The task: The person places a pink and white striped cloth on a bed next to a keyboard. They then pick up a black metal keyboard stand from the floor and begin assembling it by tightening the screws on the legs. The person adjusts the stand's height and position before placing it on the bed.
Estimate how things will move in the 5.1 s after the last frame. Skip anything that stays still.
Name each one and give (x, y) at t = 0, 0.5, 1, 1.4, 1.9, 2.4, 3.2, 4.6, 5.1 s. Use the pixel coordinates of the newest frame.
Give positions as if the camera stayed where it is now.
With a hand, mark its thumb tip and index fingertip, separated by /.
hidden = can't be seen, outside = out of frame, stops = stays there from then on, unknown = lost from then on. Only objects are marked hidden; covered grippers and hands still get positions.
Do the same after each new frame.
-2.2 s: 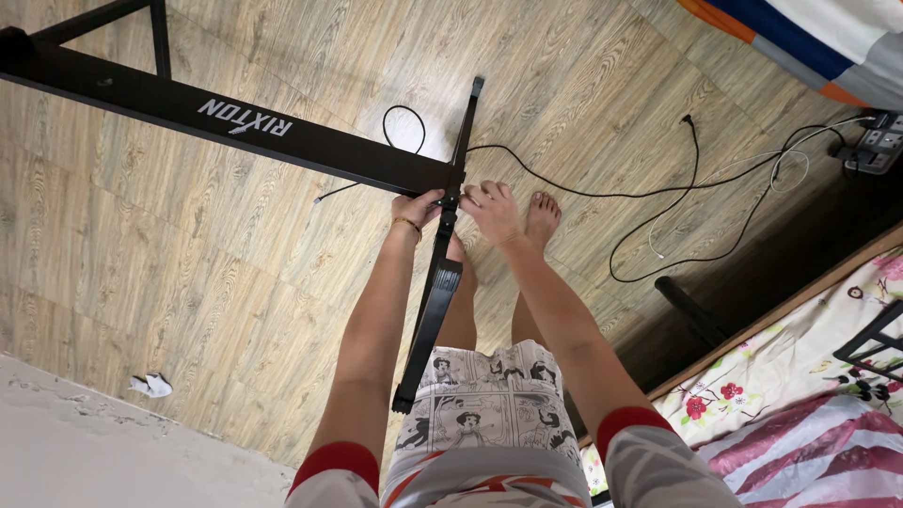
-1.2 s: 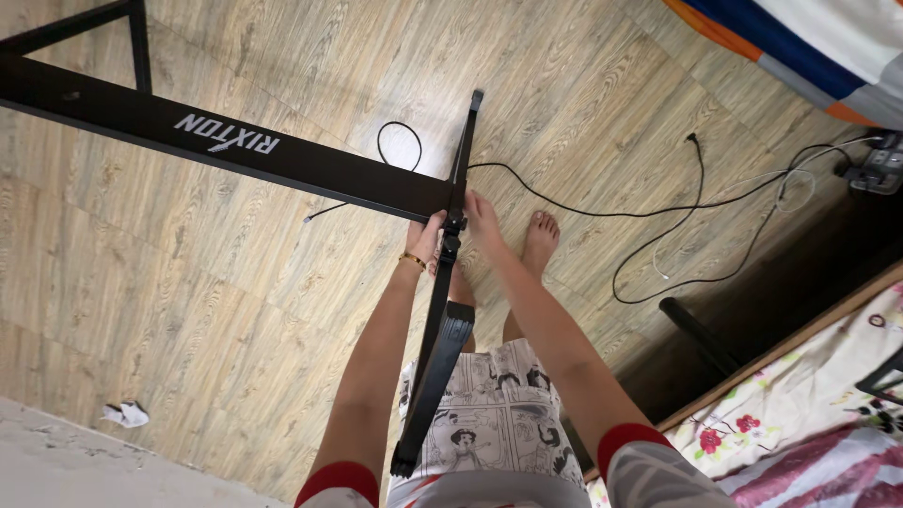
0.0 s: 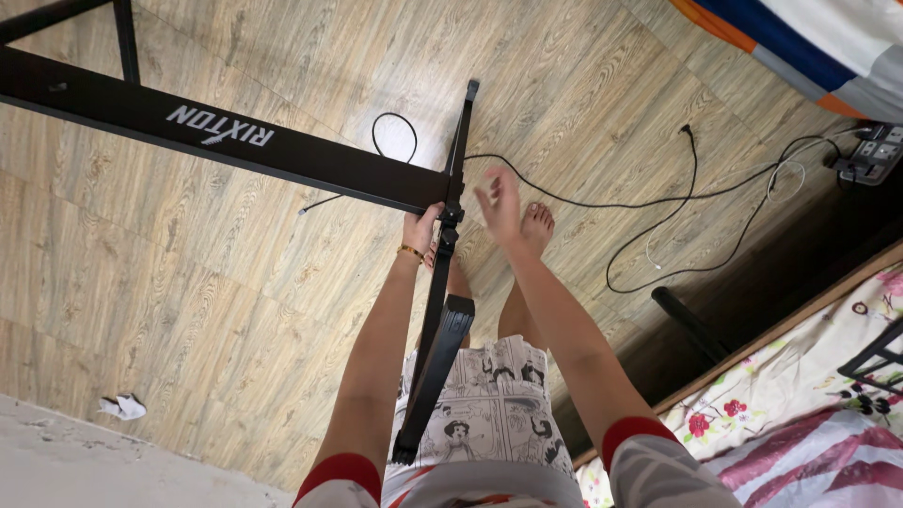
right hand: (473, 187)/(482, 180) (466, 191)/(468, 192) (466, 178)/(463, 198) (474, 180)/(467, 192) (468, 185)/(477, 183) (466, 180)/(464, 199) (468, 173)/(465, 199) (467, 180)/(463, 190) (460, 199)/(466, 184)

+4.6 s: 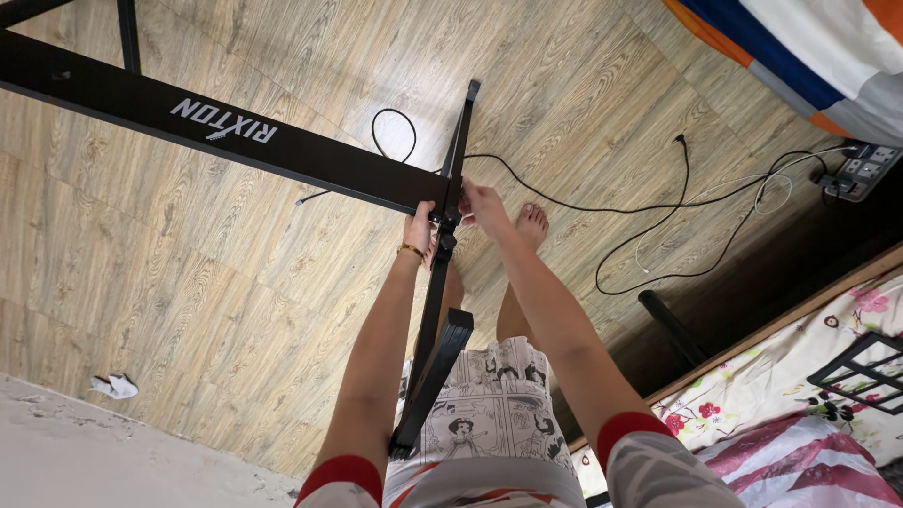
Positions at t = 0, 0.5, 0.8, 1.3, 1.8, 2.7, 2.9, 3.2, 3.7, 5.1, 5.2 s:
black Z-shaped stand leg: (444, 248) (444, 248) (436, 250) (419, 248) (419, 247) (436, 251) (436, 252) (438, 252) (439, 252) (456, 247) (457, 248)
left hand: (428, 202)/(436, 212) (424, 200)/(433, 205) (420, 200)/(426, 201) (416, 195)/(417, 199) (414, 194)/(418, 201) (419, 198)/(426, 200) (420, 200)/(426, 202) (421, 199)/(428, 202) (421, 201)/(429, 205) (428, 200)/(439, 201) (429, 199)/(441, 200)
right hand: (466, 182)/(461, 192) (458, 201)/(464, 186) (472, 185)/(466, 179) (468, 191)/(470, 189) (463, 182)/(457, 206) (461, 191)/(458, 192) (472, 194)/(473, 188) (467, 182)/(459, 194) (467, 194)/(466, 188) (475, 183)/(467, 198) (476, 188)/(470, 191)

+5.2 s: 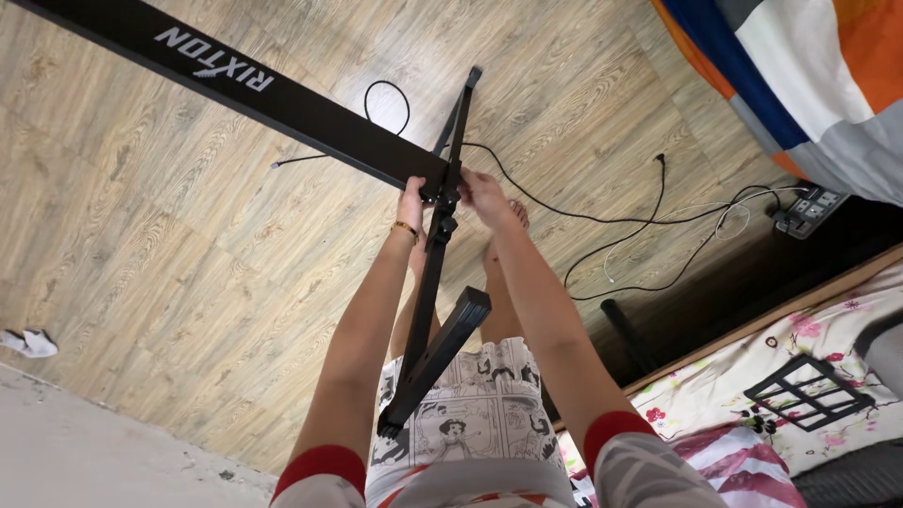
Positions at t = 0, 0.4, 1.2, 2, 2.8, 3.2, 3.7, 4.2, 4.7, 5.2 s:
right hand: (467, 173)/(460, 175) (464, 176)/(459, 175) (480, 180)/(485, 163) (467, 172)/(459, 177) (478, 174)/(474, 173) (469, 189)/(464, 173) (476, 176)/(479, 167) (480, 174)/(481, 165) (478, 174)/(482, 156) (472, 162)/(465, 172)

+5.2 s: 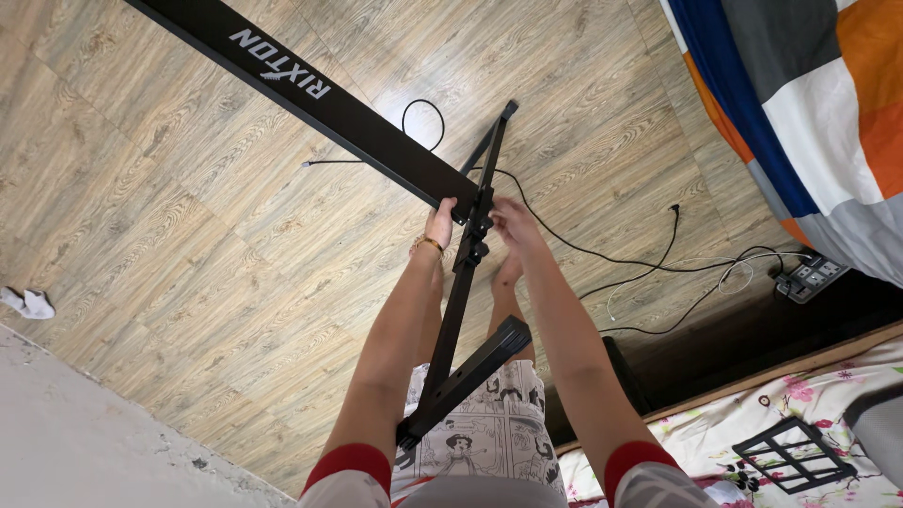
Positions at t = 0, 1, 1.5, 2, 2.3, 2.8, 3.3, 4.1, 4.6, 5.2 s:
black screw knob: (492, 206) (495, 210) hidden hidden hidden hidden hidden hidden hidden (496, 241)
left hand: (451, 198)/(453, 204) (451, 200)/(454, 211) (451, 199)/(454, 208) (457, 203)/(452, 216) (459, 204)/(454, 216) (461, 202)/(454, 218) (466, 209)/(458, 219) stops
right hand: (502, 192)/(493, 200) (498, 206)/(495, 205) (496, 220)/(490, 230) (490, 227)/(486, 235) (488, 229)/(484, 233) (488, 239)/(492, 226) (501, 221)/(485, 232) (491, 223)/(483, 245) (491, 233)/(493, 227) (483, 236)/(485, 236)

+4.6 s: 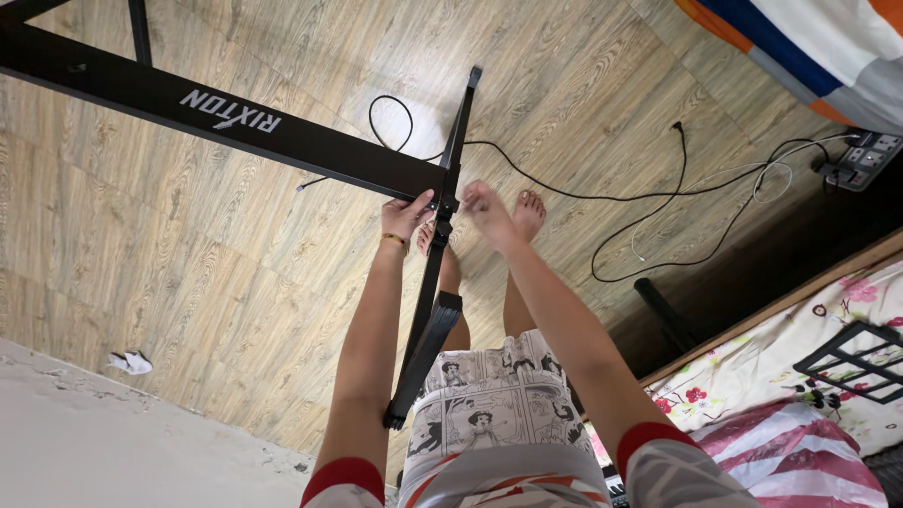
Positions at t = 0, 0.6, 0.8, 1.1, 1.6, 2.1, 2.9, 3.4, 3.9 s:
right hand: (460, 206)/(461, 200) (457, 210)/(461, 210) (463, 194)/(468, 194) (462, 192)/(462, 218) (462, 192)/(464, 195) (456, 207)/(461, 209) (462, 213)/(465, 205) (465, 189)/(464, 210) (466, 205)/(469, 196)

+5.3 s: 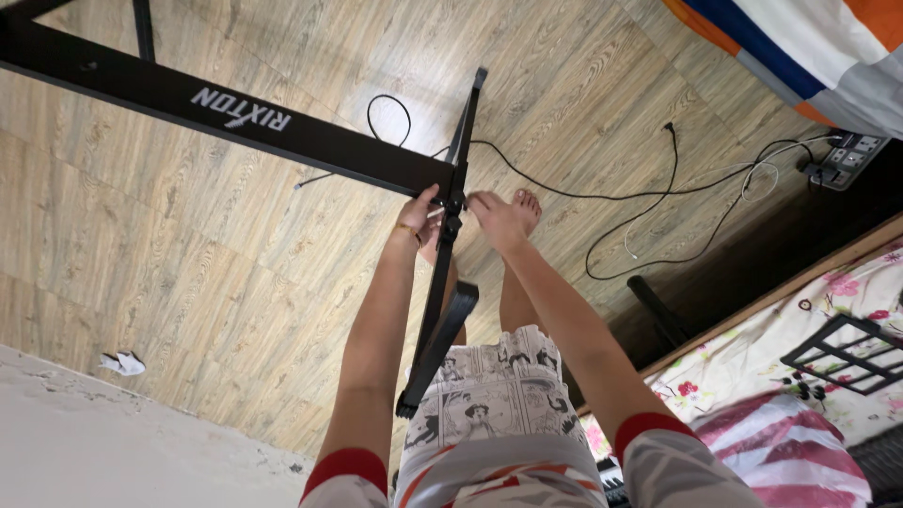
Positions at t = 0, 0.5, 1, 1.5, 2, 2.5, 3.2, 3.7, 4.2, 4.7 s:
black RIXTON stand crossbar with leg: (241, 113) (241, 115) (243, 114) (245, 117) (243, 116) (242, 120) (240, 120) (242, 144) (262, 156) (289, 183)
black Z-shaped stand leg: (449, 231) (449, 233) (447, 234) (449, 237) (449, 236) (450, 236) (458, 229) (473, 238) (527, 292) (638, 362)
left hand: (436, 189)/(440, 198) (436, 186)/(438, 193) (436, 187)/(438, 195) (437, 189)/(439, 198) (436, 192)/(440, 201) (434, 193)/(441, 198) (435, 197)/(439, 203) (434, 217)/(434, 224) (441, 230)/(442, 235) (453, 237)/(453, 236)
right hand: (469, 209)/(471, 199) (467, 198)/(468, 210) (474, 192)/(469, 208) (477, 193)/(467, 215) (475, 201)/(475, 199) (482, 205)/(480, 206) (474, 189)/(468, 218) (489, 200)/(463, 232) (552, 261)/(522, 274) (648, 345)/(635, 344)

